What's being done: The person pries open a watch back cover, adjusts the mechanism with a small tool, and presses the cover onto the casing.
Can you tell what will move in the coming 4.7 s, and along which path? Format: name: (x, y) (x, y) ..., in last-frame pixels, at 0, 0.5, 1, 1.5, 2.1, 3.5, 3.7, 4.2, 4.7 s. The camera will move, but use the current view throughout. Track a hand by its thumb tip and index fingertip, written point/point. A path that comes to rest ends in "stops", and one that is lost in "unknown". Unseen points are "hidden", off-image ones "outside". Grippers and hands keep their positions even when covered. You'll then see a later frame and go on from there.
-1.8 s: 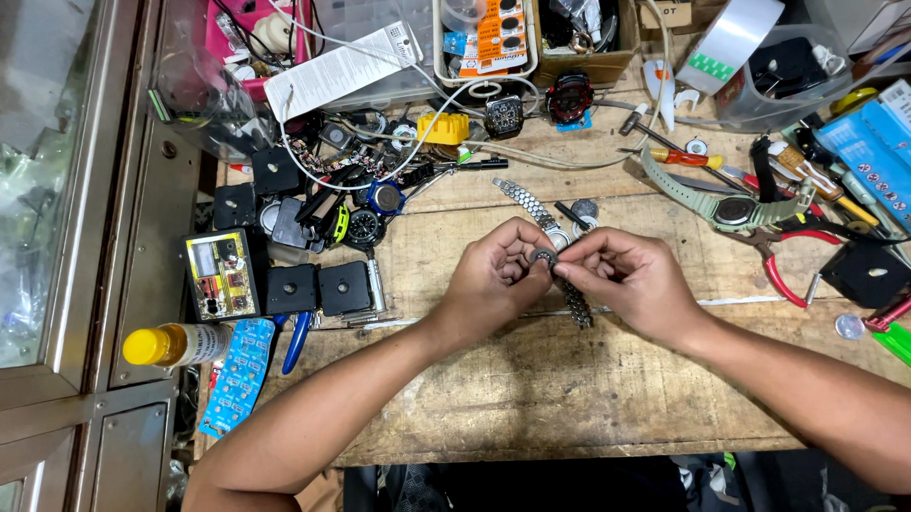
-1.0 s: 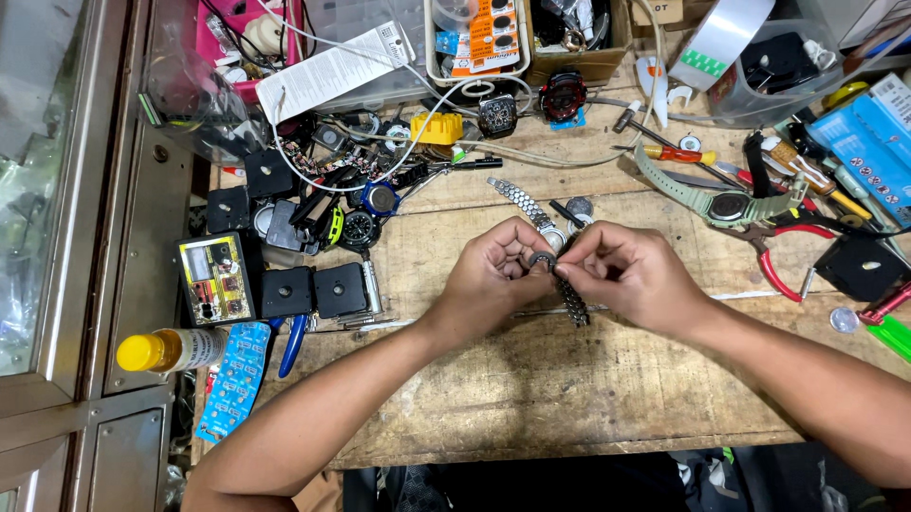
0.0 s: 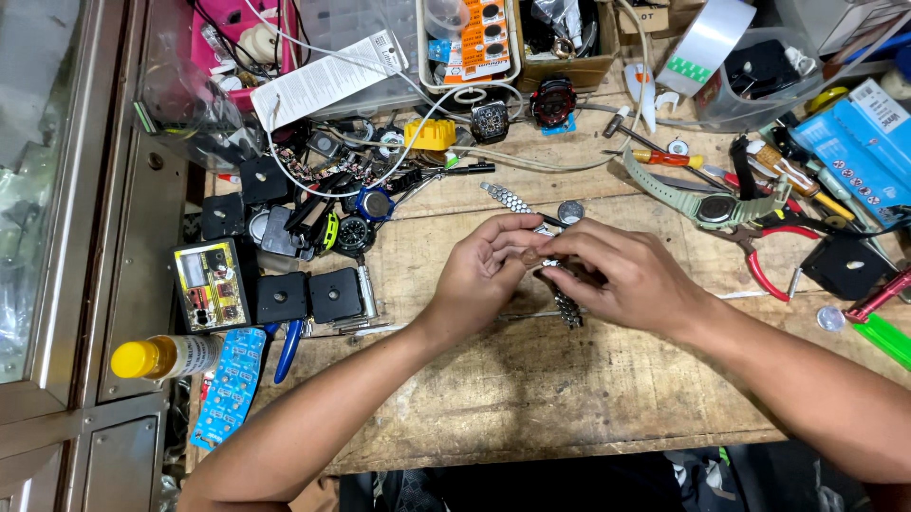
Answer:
silver metal-band wristwatch: (545, 250) (545, 250) (545, 250) (543, 248) (554, 244) (534, 235) stops
small round watch movement with dial: (542, 259) (548, 240) (549, 232) (543, 248) (552, 243) hidden hidden hidden hidden
left hand: (534, 252)/(537, 216) (512, 249)/(517, 222) (555, 281)/(521, 240) (554, 283)/(526, 238) (548, 291)/(539, 233) (527, 236)/(521, 215) stops
right hand: (549, 273)/(544, 255) (570, 241)/(563, 238) (561, 237)/(558, 224) (551, 257)/(548, 238) (549, 267)/(560, 216) (604, 242)/(598, 231) (598, 253)/(594, 236) (600, 256)/(597, 236) (600, 248)/(599, 242)

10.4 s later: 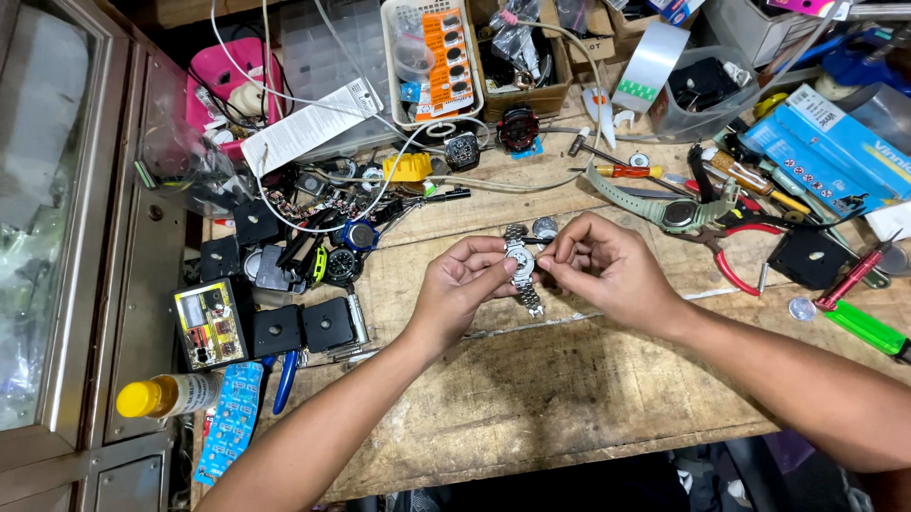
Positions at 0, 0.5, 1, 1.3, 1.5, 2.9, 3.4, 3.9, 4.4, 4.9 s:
silver metal-band wristwatch: (520, 263) (520, 264) (518, 267) (518, 266) (518, 266) (528, 282) (530, 282) (530, 284) (532, 284) (527, 277)
left hand: (512, 263)/(507, 246) (511, 266)/(505, 247) (513, 267)/(505, 249) (515, 267)/(505, 249) (514, 268)/(506, 249) (519, 286)/(517, 269) (522, 285)/(520, 268) (521, 288)/(519, 272) (523, 289)/(521, 273) (518, 279)/(516, 263)
right hand: (548, 266)/(560, 260) (547, 265)/(561, 261) (544, 270)/(560, 265) (543, 270)/(560, 266) (543, 270)/(561, 266) (549, 290)/(541, 275) (552, 293)/(543, 280) (551, 289)/(541, 276) (554, 290)/(546, 278) (553, 284)/(540, 272)

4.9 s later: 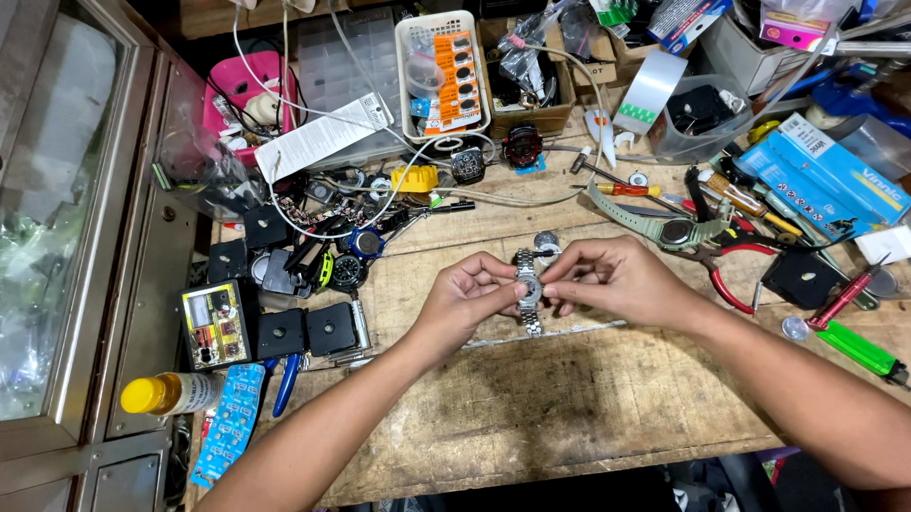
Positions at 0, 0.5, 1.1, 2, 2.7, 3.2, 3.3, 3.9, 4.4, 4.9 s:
silver metal-band wristwatch: (528, 289) (525, 286) (529, 292) (534, 296) (526, 294) (519, 281) stops
left hand: (519, 290)/(518, 275) (518, 291)/(514, 269) (520, 296)/(517, 275) (525, 300)/(522, 280) (518, 296)/(515, 278) (510, 281)/(507, 262) stops
right hand: (553, 296)/(541, 284) (549, 295)/(544, 283) (550, 301)/(546, 290) (555, 300)/(553, 296) (546, 294)/(537, 289) (544, 286)/(534, 281) (544, 284)/(536, 276) (553, 272)/(550, 256) stops

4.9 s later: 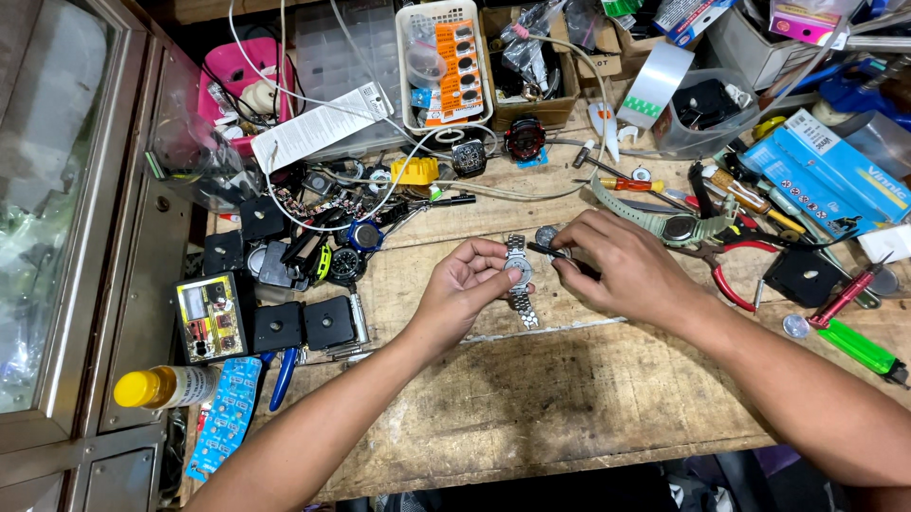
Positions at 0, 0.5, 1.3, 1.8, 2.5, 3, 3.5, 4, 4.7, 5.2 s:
white plastic spacer ring: hidden hidden hidden (563, 247) (550, 250) (536, 261) (537, 262) (543, 253) (538, 258) (536, 263)
right hand: (559, 265)/(557, 245) (562, 260)/(556, 246) (562, 266)/(553, 248) (566, 247)/(558, 234) (567, 257)/(565, 237) (552, 266)/(547, 247) (555, 265)/(546, 247) (556, 256)/(549, 235) (556, 260)/(549, 242) (555, 270)/(542, 250)

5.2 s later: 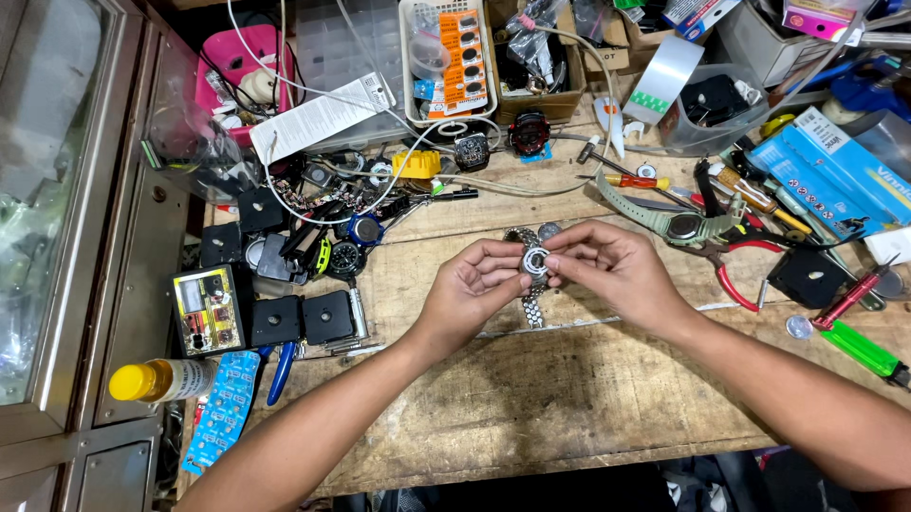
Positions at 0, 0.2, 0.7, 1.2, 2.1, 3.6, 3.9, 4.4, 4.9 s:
right hand: (556, 267)/(544, 246) (552, 271)/(544, 250) (551, 273)/(542, 253) (554, 272)/(546, 252) (544, 276)/(540, 258) (543, 276)/(542, 258) (545, 275)/(543, 260) stops

